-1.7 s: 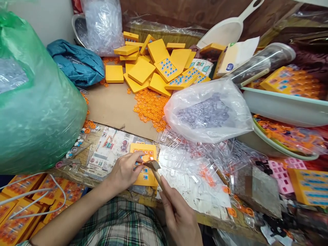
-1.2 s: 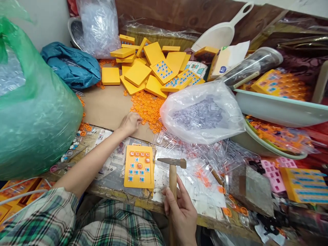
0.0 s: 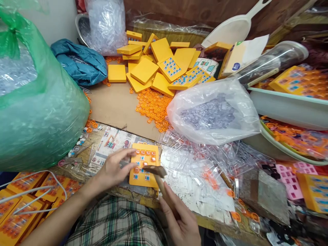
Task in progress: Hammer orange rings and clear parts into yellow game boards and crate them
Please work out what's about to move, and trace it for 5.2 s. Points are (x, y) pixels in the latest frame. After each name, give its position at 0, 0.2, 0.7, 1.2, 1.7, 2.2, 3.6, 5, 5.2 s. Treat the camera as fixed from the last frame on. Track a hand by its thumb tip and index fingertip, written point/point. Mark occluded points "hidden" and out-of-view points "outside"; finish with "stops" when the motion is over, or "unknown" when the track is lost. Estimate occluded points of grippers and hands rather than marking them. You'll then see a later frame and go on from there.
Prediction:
wooden-handled hammer: (161, 187) (175, 182) (177, 184) (170, 184) (169, 187) (178, 185) (165, 190) (167, 196) (157, 199)
left hand: (135, 161)/(137, 149) (138, 121)/(142, 118) (143, 118)/(146, 121) (142, 174)/(149, 160) (139, 148)/(139, 139) (139, 113)/(138, 109) (147, 172)/(154, 161) (134, 179)/(142, 172) (134, 179)/(140, 169)
right hand: (162, 200)/(162, 181) (171, 191)/(178, 176) (173, 193)/(178, 177) (170, 199)/(174, 181) (168, 199)/(171, 180) (173, 194)/(179, 178) (169, 206)/(169, 187) (166, 210)/(168, 191) (162, 214)/(160, 193)

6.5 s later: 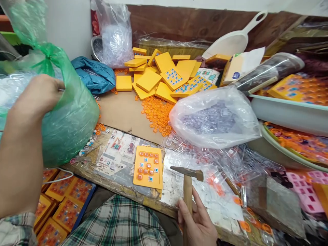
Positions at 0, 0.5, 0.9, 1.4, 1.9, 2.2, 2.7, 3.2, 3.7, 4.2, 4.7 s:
wooden-handled hammer: (188, 191) (186, 191) (171, 186) (159, 181) (161, 181) (172, 175) (169, 174) (159, 177) (166, 195) stops
yellow game board: (148, 167) (148, 167) (148, 167) (148, 167) (148, 167) (147, 167) (147, 172) (135, 176) (144, 175) (147, 173) (148, 172)
right hand: (180, 198)/(190, 185) (180, 198)/(189, 185) (168, 199)/(172, 182) (162, 195)/(160, 175) (162, 193)/(162, 175) (168, 178)/(173, 167) (165, 174)/(170, 164) (161, 154)/(158, 147) (173, 142)/(170, 134) (151, 170)/(141, 163) (145, 165)/(156, 148)

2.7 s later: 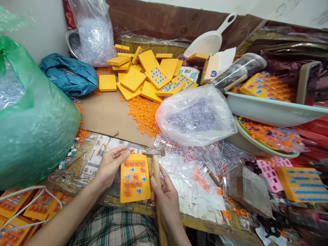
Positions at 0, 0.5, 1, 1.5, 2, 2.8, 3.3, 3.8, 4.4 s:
wooden-handled hammer: (157, 176) (146, 183) (153, 201) stops
yellow game board: (135, 178) (122, 184) (133, 181) (135, 180) (136, 179) (139, 177) (138, 174) (134, 170) (129, 173)
left hand: (130, 152)/(127, 146) (118, 165)/(117, 158) (122, 162)/(130, 161) (128, 165)/(134, 158) (131, 170)/(132, 162) (132, 172)/(136, 161) (136, 181)/(135, 159) (142, 180)/(131, 160) (139, 180)/(130, 172)
right hand: (153, 177)/(158, 164) (148, 156)/(145, 149) (159, 143)/(156, 135) (138, 175)/(126, 171) (132, 171)/(143, 151) (186, 120)/(186, 116) (189, 126)/(189, 126) (155, 171)/(157, 166) (144, 177)/(152, 172)

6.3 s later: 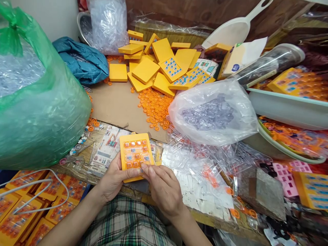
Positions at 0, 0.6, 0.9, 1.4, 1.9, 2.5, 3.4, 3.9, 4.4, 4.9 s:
wooden-handled hammer: (169, 195) (169, 195) (169, 195) (155, 160) (156, 157) (190, 171) (190, 177) (186, 179) (177, 178) (196, 181)
yellow game board: (137, 156) (137, 158) (121, 155) (105, 149) stops
yellow game board: (146, 70) (146, 70) (146, 70) (146, 70) (151, 67) (149, 161) (150, 168) stops
left hand: (141, 170)/(138, 150) (143, 173)/(134, 154) (124, 167)/(121, 149) (143, 101)/(140, 92) (159, 77)/(148, 65) (145, 161)/(143, 155) (155, 126)/(158, 129) (161, 158)/(167, 145) (160, 157)/(163, 141) (160, 131)/(164, 134)
right hand: (150, 179)/(150, 171) (145, 172)/(146, 150) (124, 168)/(128, 150) (147, 177)/(146, 162) (156, 174)/(165, 161) (176, 181)/(180, 176) (176, 181)/(180, 175) (183, 197)/(187, 181) (179, 199)/(177, 179) (188, 192)/(196, 180)

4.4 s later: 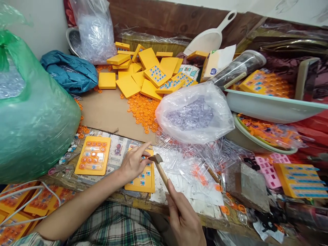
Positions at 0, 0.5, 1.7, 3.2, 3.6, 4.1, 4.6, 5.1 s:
wooden-handled hammer: (163, 176) (182, 179) (170, 176) (166, 176) (164, 177) (173, 176) (163, 176) (152, 175)
left hand: (149, 159)/(151, 142) (149, 133)/(153, 136) (142, 158)/(149, 150) (137, 158)/(145, 141) (138, 146)/(141, 132) (147, 134)/(150, 136) (132, 152)/(137, 151) (132, 156)/(138, 144)
right hand: (168, 197)/(165, 179) (176, 190)/(185, 179) (169, 195)/(172, 178) (166, 194)/(169, 176) (162, 192)/(165, 176) (168, 187)/(175, 176) unknown

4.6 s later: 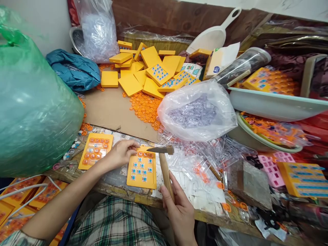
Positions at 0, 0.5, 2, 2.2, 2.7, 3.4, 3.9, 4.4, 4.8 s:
wooden-handled hammer: (165, 173) (155, 171) (150, 171) (158, 175) (155, 171) (172, 178) (178, 181) (171, 179) (183, 179)
left hand: (135, 149)/(139, 148) (134, 153)/(140, 141) (134, 154)/(135, 136) (132, 151)/(133, 134) (146, 123)/(150, 122) (148, 157)/(154, 149) (148, 158)/(152, 149) (136, 130)/(141, 127) (138, 123)/(142, 123)

